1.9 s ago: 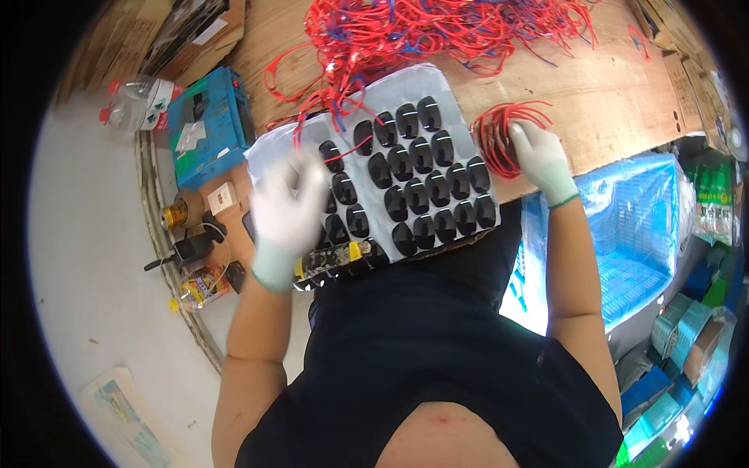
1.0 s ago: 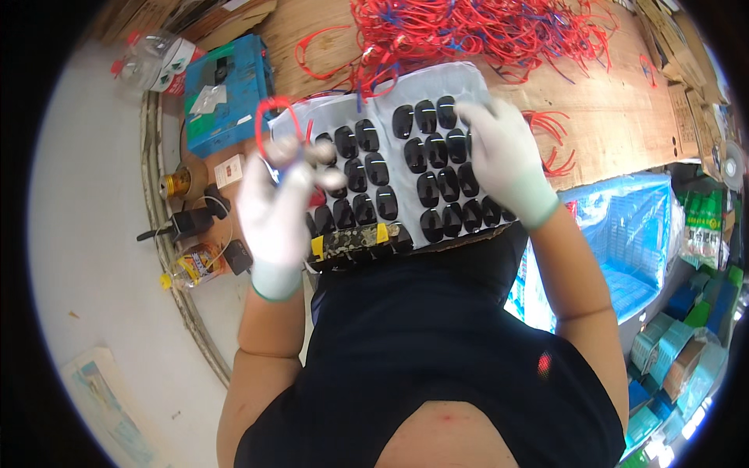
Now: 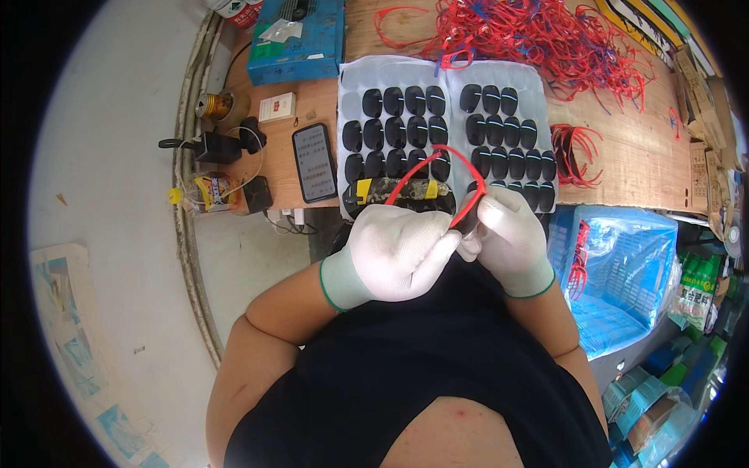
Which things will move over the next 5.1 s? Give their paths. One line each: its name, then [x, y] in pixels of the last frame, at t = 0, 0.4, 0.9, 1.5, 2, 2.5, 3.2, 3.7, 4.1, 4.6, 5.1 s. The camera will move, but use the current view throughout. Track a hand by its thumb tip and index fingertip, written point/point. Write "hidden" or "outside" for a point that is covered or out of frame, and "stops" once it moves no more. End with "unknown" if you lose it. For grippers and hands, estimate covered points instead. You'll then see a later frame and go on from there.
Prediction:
red and blue glasses frame: [451, 220] [454, 211] [449, 219] [458, 215] [468, 182] [485, 186] [481, 185] [484, 195] [495, 191] [497, 194] [570, 155]
dark sunglass lens: [372, 102] [372, 102] [372, 102] [372, 102] [367, 102] [458, 168] [466, 174] [473, 190] [482, 176] [481, 186] hidden
left hand: [452, 228]/[451, 236] [449, 220]/[447, 243] [463, 254]/[474, 214] [443, 238]/[459, 205] [374, 106]/[352, 97] [453, 168]/[447, 156] [445, 155]/[447, 164] [466, 202]/[462, 194] [472, 196]/[471, 193] [474, 202]/[479, 186] [362, 36]/[378, 26]
right hand: [480, 200]/[471, 224] [487, 226]/[473, 226] [471, 234]/[470, 248] [471, 221]/[497, 159] [482, 237]/[463, 169] [471, 207]/[472, 179] [480, 193]/[462, 196] [470, 214]/[468, 202] [478, 206]/[481, 195] [491, 212]/[493, 202] [573, 153]/[573, 158]

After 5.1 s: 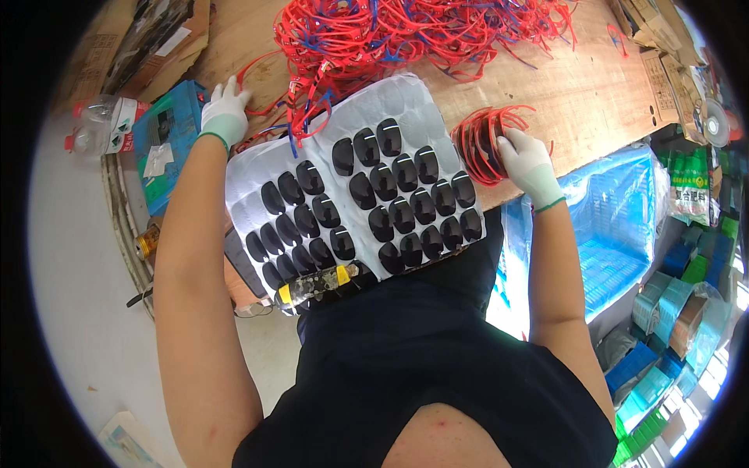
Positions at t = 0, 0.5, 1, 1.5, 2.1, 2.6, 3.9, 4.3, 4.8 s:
red and blue glasses frame: [242, 94] [202, 167] [271, 295] [339, 314] [351, 346] [342, 349] [386, 270] [393, 287] [358, 295]
dark sunglass lens: [389, 137] [390, 136] [377, 332] [366, 339] [366, 351] [357, 362] [388, 313] hidden hidden
dark sunglass lens: [273, 197] [273, 197] [273, 197] [273, 197] [273, 197] [273, 197] [273, 190] [246, 184] [332, 316]
left hand: [235, 112]/[246, 89] [217, 192]/[212, 179] [307, 308]/[296, 295] [350, 328]/[347, 309] [358, 372]/[358, 366] [335, 369]/[348, 366] [275, 183]/[260, 181] [256, 181]/[248, 177] [314, 300]/[321, 272]
right hand: [501, 139]/[504, 141] [397, 145]/[392, 116] [372, 340]/[373, 319] [370, 344]/[365, 326] [376, 332]/[375, 340] [374, 357]/[363, 358] [391, 317]/[381, 256] [397, 314]/[375, 293] [356, 328]/[356, 317]

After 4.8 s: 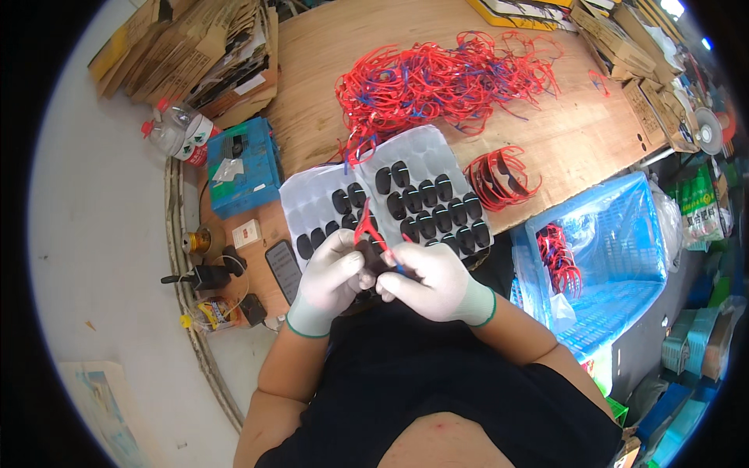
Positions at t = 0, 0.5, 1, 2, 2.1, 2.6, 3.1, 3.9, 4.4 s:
red and blue glasses frame: [391, 255] [394, 255] [381, 268] [384, 257] [390, 266] [390, 268] [385, 275] [392, 270] [373, 276]
dark sunglass lens: [371, 257] [383, 265] [370, 280] [377, 273] [382, 279] [381, 279] [378, 285] [374, 268] [359, 271]
left hand: [356, 256]/[363, 240] [365, 253]/[374, 249] [356, 265]/[362, 266] [375, 259]/[384, 261] [382, 267]/[390, 274] [382, 270]/[392, 274] [378, 286]/[379, 284] [376, 273]/[385, 278] [364, 279]/[381, 275]
right hand: [387, 279]/[388, 272] [399, 271]/[405, 275] [388, 287]/[393, 281] [392, 267]/[411, 279] [395, 272]/[418, 285] [400, 273]/[418, 282] [392, 282]/[392, 278] [389, 278]/[391, 278] [387, 272]/[381, 285]

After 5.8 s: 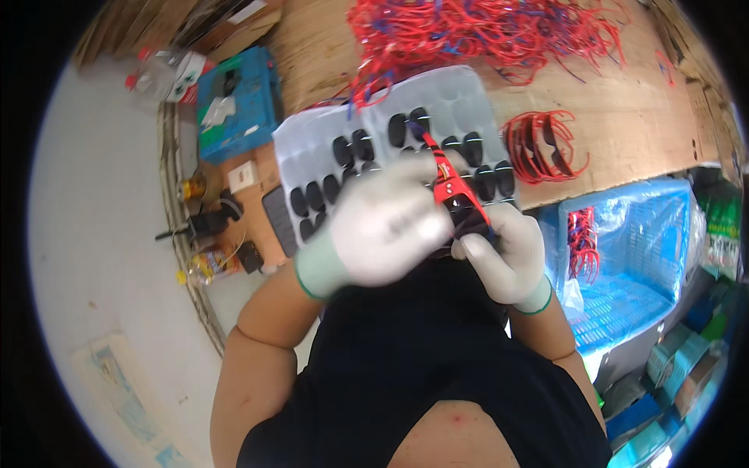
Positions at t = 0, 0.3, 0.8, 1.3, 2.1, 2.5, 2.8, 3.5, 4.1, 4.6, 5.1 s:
red and blue glasses frame: [474, 219] [562, 142] [552, 146] [563, 145] stops
red and blue glasses frame: [367, 91] [368, 81] [290, 21] [297, 132] [365, 253] [370, 269] [366, 273] [363, 291] [369, 271] [410, 236] [401, 240]
dark sunglass lens: [419, 123] [419, 123] [419, 123] [419, 123] [371, 279] [379, 285] [375, 276] [367, 296] [372, 281] [403, 277] hidden
dark sunglass lens: [343, 151] [343, 151] [343, 151] [343, 151] [343, 151] [343, 151] [343, 151] [343, 151] [343, 151] [348, 142] [381, 241]
left hand: [424, 192]/[427, 172] [363, 84]/[351, 80] [252, 38]/[268, 31] [279, 161]/[293, 156] [361, 276]/[365, 247] [367, 292]/[373, 267] [361, 292]/[376, 276] [347, 313]/[358, 315] [357, 295]/[362, 267] [354, 150]/[333, 132] [362, 243]/[356, 227]
right hand: [462, 238]/[464, 226] [573, 130]/[572, 128] [553, 136]/[548, 137] [436, 135]/[435, 109] [383, 289]/[374, 252] [381, 293]/[372, 264] [387, 280]/[382, 250] [378, 277]/[373, 295] [372, 283]/[388, 239] [416, 284]/[386, 240] [381, 272]/[383, 245]

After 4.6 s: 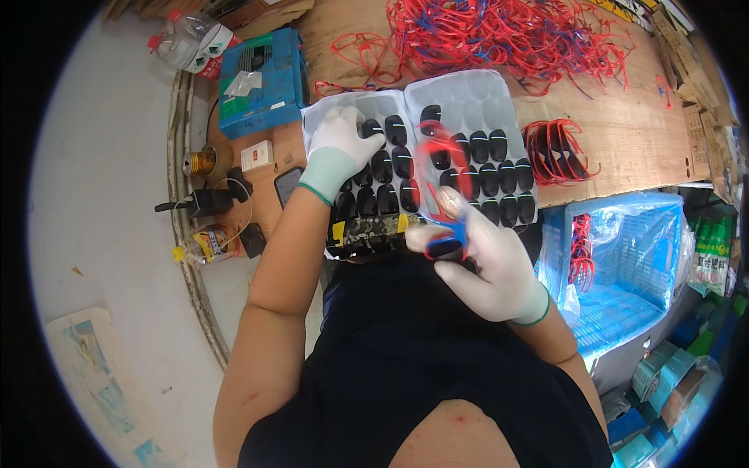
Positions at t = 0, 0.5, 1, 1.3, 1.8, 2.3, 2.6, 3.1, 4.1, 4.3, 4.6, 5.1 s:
red and blue glasses frame: [451, 211] [438, 217] [430, 222] [427, 228] [433, 216] [433, 215] [433, 217] [439, 218] [419, 220] [452, 217] [488, 209] [566, 153]
dark sunglass lens: [372, 131] [417, 217] [416, 222] [415, 227] [418, 208] [420, 210] [421, 207] [424, 205] [394, 213] [428, 211] [463, 204] hidden
left hand: [380, 138]/[360, 120] [404, 214]/[397, 199] [392, 208]/[405, 205] [397, 210]/[408, 208] [404, 219]/[409, 220] [408, 227]/[412, 228] [406, 218]/[411, 224] [409, 232]/[415, 231] [369, 225]/[392, 213] [419, 221]/[422, 220] [457, 205]/[463, 194] [325, 100]/[328, 93]
right hand: [456, 257]/[433, 209] [421, 245]/[422, 219] [433, 246]/[429, 242] [428, 250]/[428, 245] [428, 237]/[425, 238] [433, 236]/[430, 248] [427, 236]/[427, 248] [425, 237]/[428, 241] [419, 243]/[431, 234] [446, 240]/[465, 234] [477, 221]/[489, 216] [567, 141]/[564, 147]

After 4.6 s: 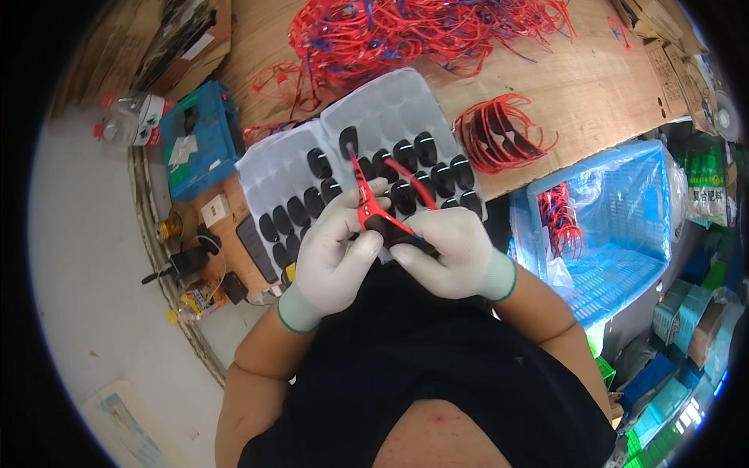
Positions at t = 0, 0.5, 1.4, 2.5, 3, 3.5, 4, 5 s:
red and blue glasses frame: [410, 234] [517, 128] [526, 128] stops
red and blue glasses frame: [264, 129] [275, 128] [223, 206] [335, 270] [338, 279] [340, 293] [343, 289] [420, 182]
left hand: [375, 238]/[381, 224] [262, 139]/[265, 129] [230, 216]/[216, 167] [341, 295]/[343, 283] [327, 320]/[341, 306] [324, 331]/[333, 327] [330, 331]/[322, 303] [295, 131]/[283, 120]
right hand: [399, 250]/[412, 242] [514, 116]/[514, 122] [352, 172]/[357, 159] [350, 271]/[358, 255] [354, 273]/[348, 287] [352, 307]/[362, 325] [344, 316]/[347, 323] [422, 249]/[405, 183]

